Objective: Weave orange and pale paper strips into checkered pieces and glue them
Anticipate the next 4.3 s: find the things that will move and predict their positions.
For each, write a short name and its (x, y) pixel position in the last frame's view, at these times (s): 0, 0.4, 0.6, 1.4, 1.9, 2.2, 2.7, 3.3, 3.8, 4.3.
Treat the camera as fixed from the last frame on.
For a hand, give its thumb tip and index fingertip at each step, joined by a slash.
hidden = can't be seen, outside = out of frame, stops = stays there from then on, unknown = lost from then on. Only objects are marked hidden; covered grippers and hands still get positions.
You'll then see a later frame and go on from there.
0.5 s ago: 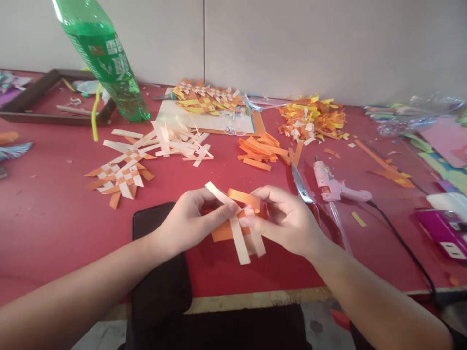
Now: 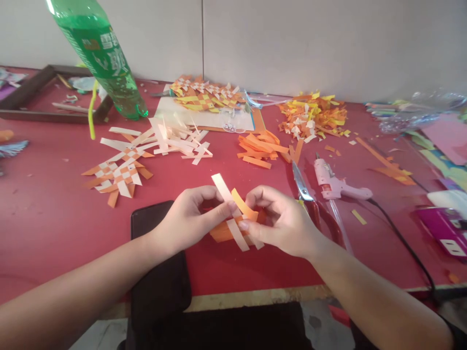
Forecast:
orange and pale woven paper piece: (235, 218) (234, 214) (233, 216) (234, 211) (235, 212) (236, 208) (242, 208) (240, 208) (242, 208) (244, 215)
left hand: (239, 205)/(236, 209) (233, 189)/(231, 194) (237, 199)/(228, 203) (240, 206)/(224, 194) (241, 210)/(231, 200) (231, 212)/(236, 206) (235, 213)/(240, 206) (241, 216)/(241, 208) (244, 217)/(238, 209) (240, 207)/(236, 200)
right hand: (241, 222)/(250, 211) (257, 203)/(243, 192) (246, 210)/(233, 206) (248, 205)/(245, 206) (250, 207)/(250, 213) (250, 209)/(247, 213) (260, 200)/(255, 197) (242, 208)/(245, 198) (239, 210)/(242, 199) (252, 196)/(252, 183)

